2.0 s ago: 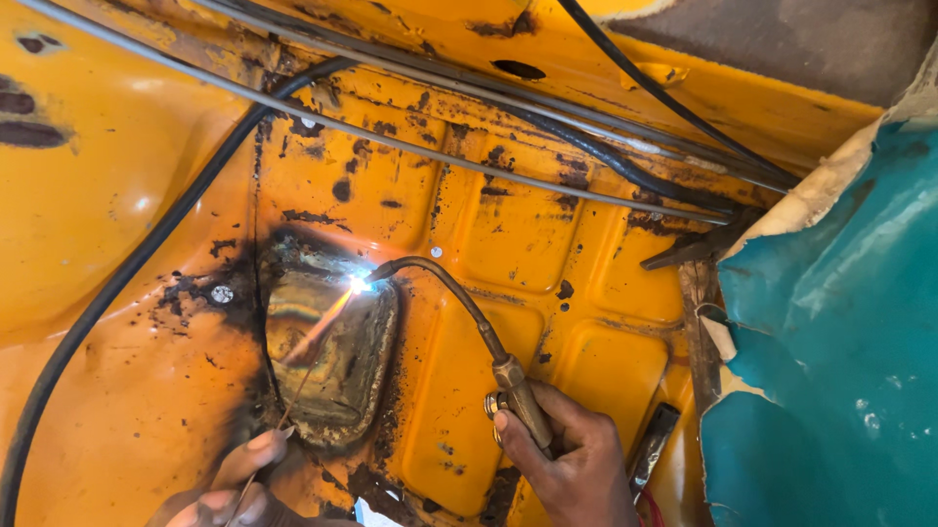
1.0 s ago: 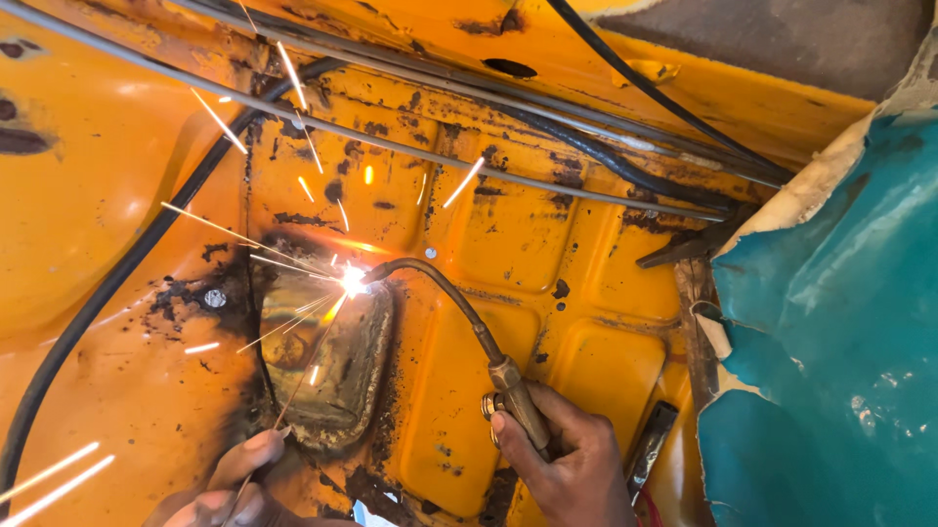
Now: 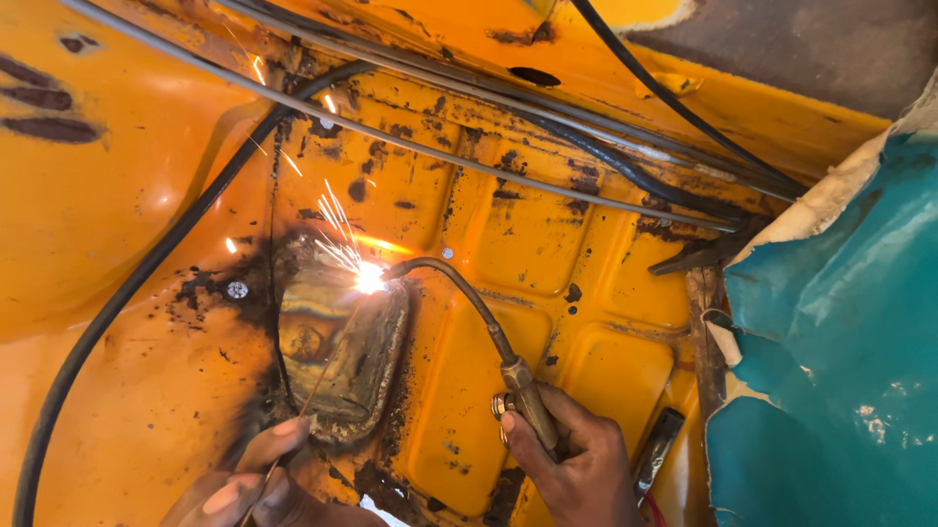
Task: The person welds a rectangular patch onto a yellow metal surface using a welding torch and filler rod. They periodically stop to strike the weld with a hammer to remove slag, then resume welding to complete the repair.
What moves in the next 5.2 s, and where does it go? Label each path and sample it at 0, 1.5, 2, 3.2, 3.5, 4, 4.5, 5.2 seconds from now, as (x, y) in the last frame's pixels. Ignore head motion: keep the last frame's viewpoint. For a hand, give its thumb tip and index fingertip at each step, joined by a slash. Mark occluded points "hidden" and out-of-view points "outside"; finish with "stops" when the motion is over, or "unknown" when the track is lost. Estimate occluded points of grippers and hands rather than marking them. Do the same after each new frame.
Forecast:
thin copper filler rod: (308, 403) (308, 405) (308, 403) (306, 392) (299, 393) (303, 389) stops
left hand: (256, 472)/(230, 475) (258, 473)/(239, 465) (251, 483)/(232, 471) (264, 466)/(250, 451) (263, 463)/(262, 427) (259, 462)/(250, 443) (248, 477)/(248, 464) (246, 469)/(231, 441)

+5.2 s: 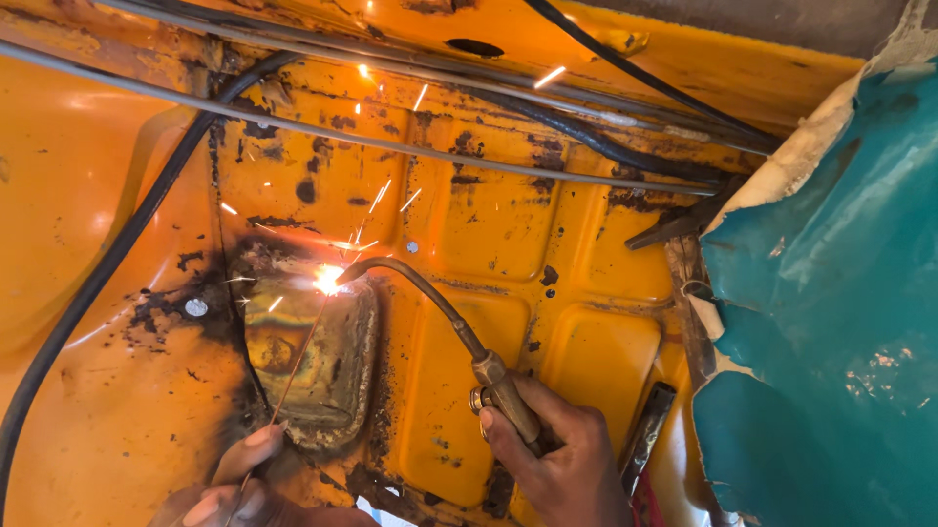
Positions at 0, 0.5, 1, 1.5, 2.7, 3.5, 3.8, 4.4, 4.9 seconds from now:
brass gas welding torch: (495, 379) (494, 381) (499, 382) (502, 377) (490, 404) (489, 401) (488, 400) (482, 402) (479, 398)
thin copper filler rod: (278, 405) (280, 405) (285, 402) (282, 401) (244, 506) (250, 501) (252, 493) (246, 483) (246, 481)
left hand: (231, 499)/(213, 472) (227, 489)/(243, 476) (228, 484)/(235, 476) (231, 487)/(208, 468) outside outside outside outside outside

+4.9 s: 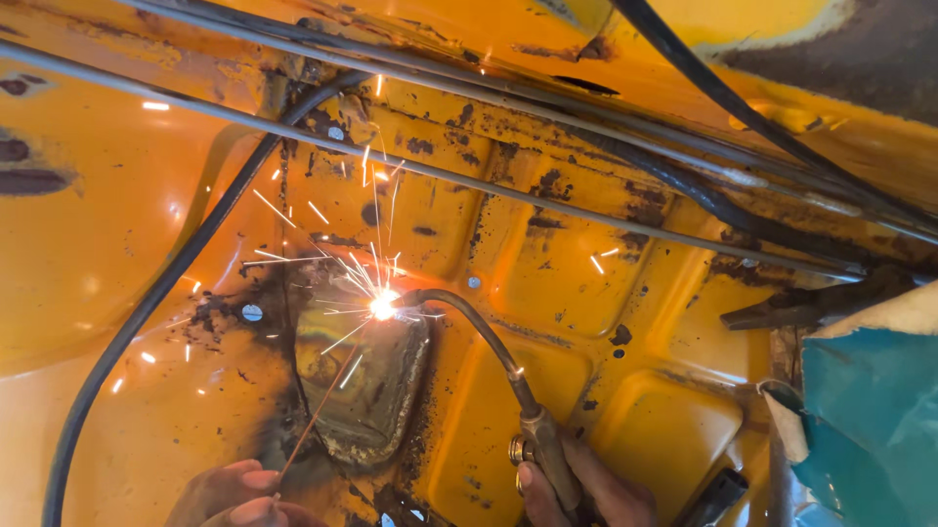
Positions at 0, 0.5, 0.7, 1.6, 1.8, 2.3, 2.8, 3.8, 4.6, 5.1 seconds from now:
brass gas welding torch: (542, 436) (540, 434) (539, 434) (542, 428) (544, 426) (548, 422) (544, 418) (549, 422) stops
thin copper filler rod: (308, 429) (308, 420) (308, 421) (315, 411) (321, 408) (326, 405) (337, 396) (340, 395) (338, 387) (351, 384)
left hand: (250, 507)/(253, 478) (266, 500)/(254, 476) (271, 498)/(255, 474) (244, 476)/(262, 469) (267, 481)/(288, 469) (280, 466)/(297, 458) (299, 461)/(306, 449) (299, 435)/(320, 437) (306, 430)/(315, 427) (314, 431)/(320, 431)
right hand: (538, 465)/(547, 424) (534, 464)/(546, 422) (533, 465)/(543, 423) (533, 461)/(547, 417) (534, 461)/(546, 416) (540, 455)/(549, 410) stops

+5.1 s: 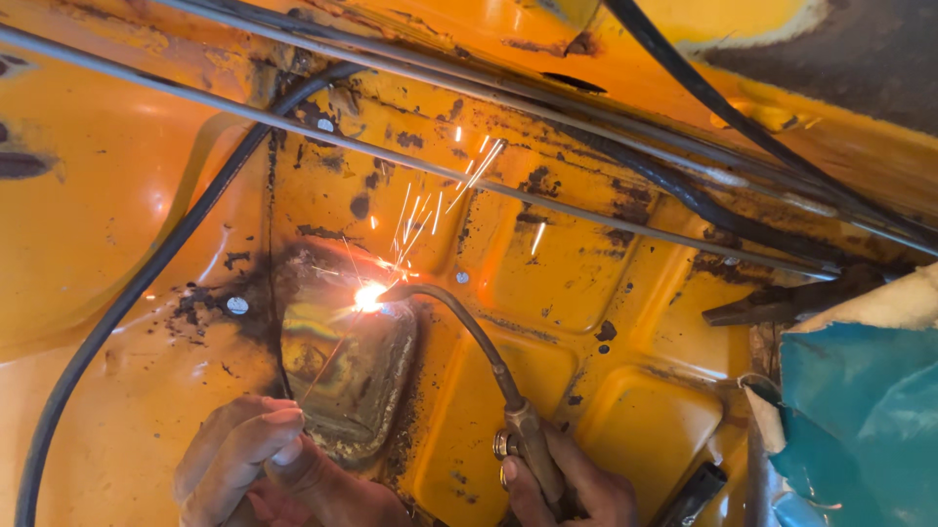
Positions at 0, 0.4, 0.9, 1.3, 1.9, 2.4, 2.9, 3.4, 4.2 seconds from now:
brass gas welding torch: (526, 427) (528, 430) (523, 428) (525, 424) (519, 428) (514, 433) (510, 442) outside outside
thin copper filler rod: (314, 384) (313, 383) (301, 386) (308, 382) (294, 396) (293, 399) (286, 429) (290, 480) outside
left hand: (273, 429)/(282, 433) (276, 434)/(283, 430) (268, 435)/(276, 434) (278, 424)/(284, 423) (262, 450)/(279, 442) (278, 435)/(288, 433) (270, 474)/(285, 477) outside outside
right hand: (517, 466)/(528, 415) (519, 462)/(532, 416) (516, 460)/(530, 414) (519, 457)/(530, 412) (515, 457)/(529, 409) (512, 457)/(529, 407) (513, 463)/(531, 417) (570, 450)/(594, 403) (469, 486)/(480, 460)

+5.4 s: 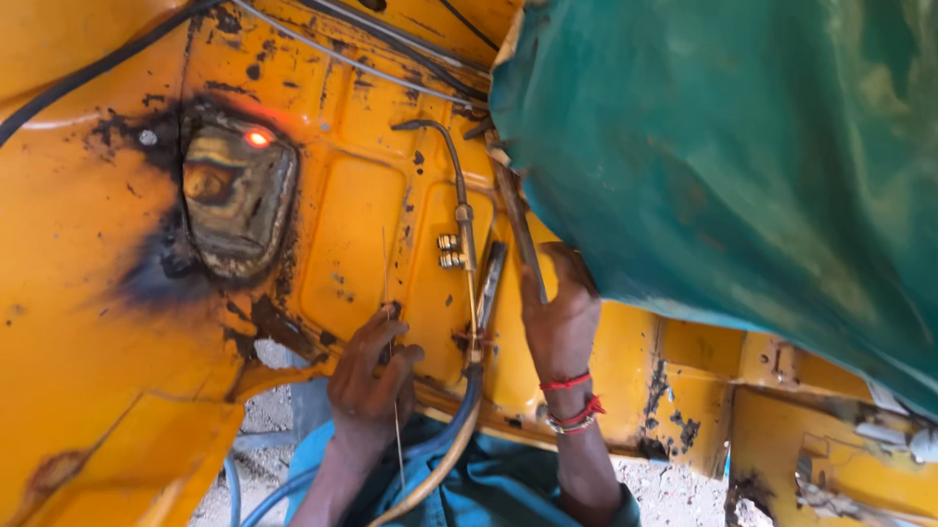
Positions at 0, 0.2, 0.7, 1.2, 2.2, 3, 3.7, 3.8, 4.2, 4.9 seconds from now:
brass gas welding torch: (466, 240) (466, 240) (466, 240) (466, 240) (466, 240) (466, 240) (747, 499) (770, 519) outside (922, 493)
thin copper filler rod: (393, 366) (429, 399) (489, 411) (516, 410) (517, 400) (515, 468) outside outside outside outside
wooden-handled hammer: (519, 227) (552, 246) (665, 334) (481, 300) (436, 268) (765, 368) outside stops
left hand: (399, 355)/(413, 351) (431, 373)/(443, 366) (508, 420)/(514, 415) (534, 451)/(532, 446) (532, 449)/(535, 439) (525, 470)/(542, 461) outside outside outside outside
right hand: (529, 268)/(546, 248) (552, 286)/(581, 265) (654, 387)/(652, 349) (549, 374)/(555, 328) (520, 340)/(522, 294) (726, 378)/(772, 351) (661, 432)/(698, 409) (675, 452)/(700, 413) (710, 467)/(683, 467) (782, 402)/(766, 410)

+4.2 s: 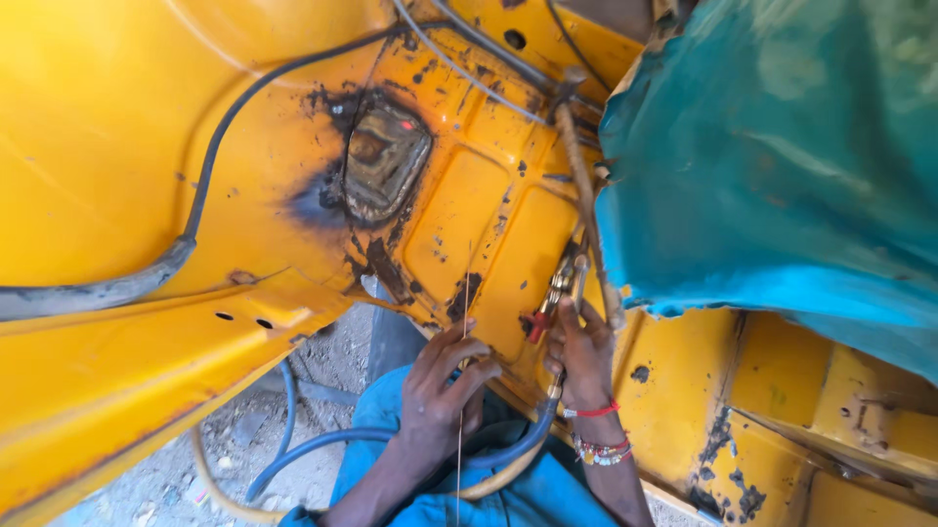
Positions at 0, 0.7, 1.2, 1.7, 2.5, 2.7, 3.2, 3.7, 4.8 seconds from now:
brass gas welding torch: (575, 275) (618, 220) (489, 250) (486, 261) (577, 272) (619, 263) (543, 197) (500, 204) (480, 187)
thin copper filler rod: (463, 373) (434, 376) (428, 382) (429, 402) (437, 409) (451, 401) (321, 307) (352, 256) (361, 235)
left hand: (471, 387)/(490, 370) (466, 410)/(479, 412) (458, 404)/(473, 414) (453, 428)/(478, 435) (453, 412)/(464, 410) (465, 414)/(460, 408) (347, 235)/(342, 225) (360, 218)/(352, 214) (366, 211)/(372, 216)
right hand: (567, 302)/(556, 313) (573, 231)/(575, 245) (463, 266)/(476, 271) (459, 271)/(475, 273) (552, 279)/(551, 265) (588, 261)/(585, 246) (527, 204)/(526, 194) (497, 234)/(502, 217) (505, 247)/(518, 252)

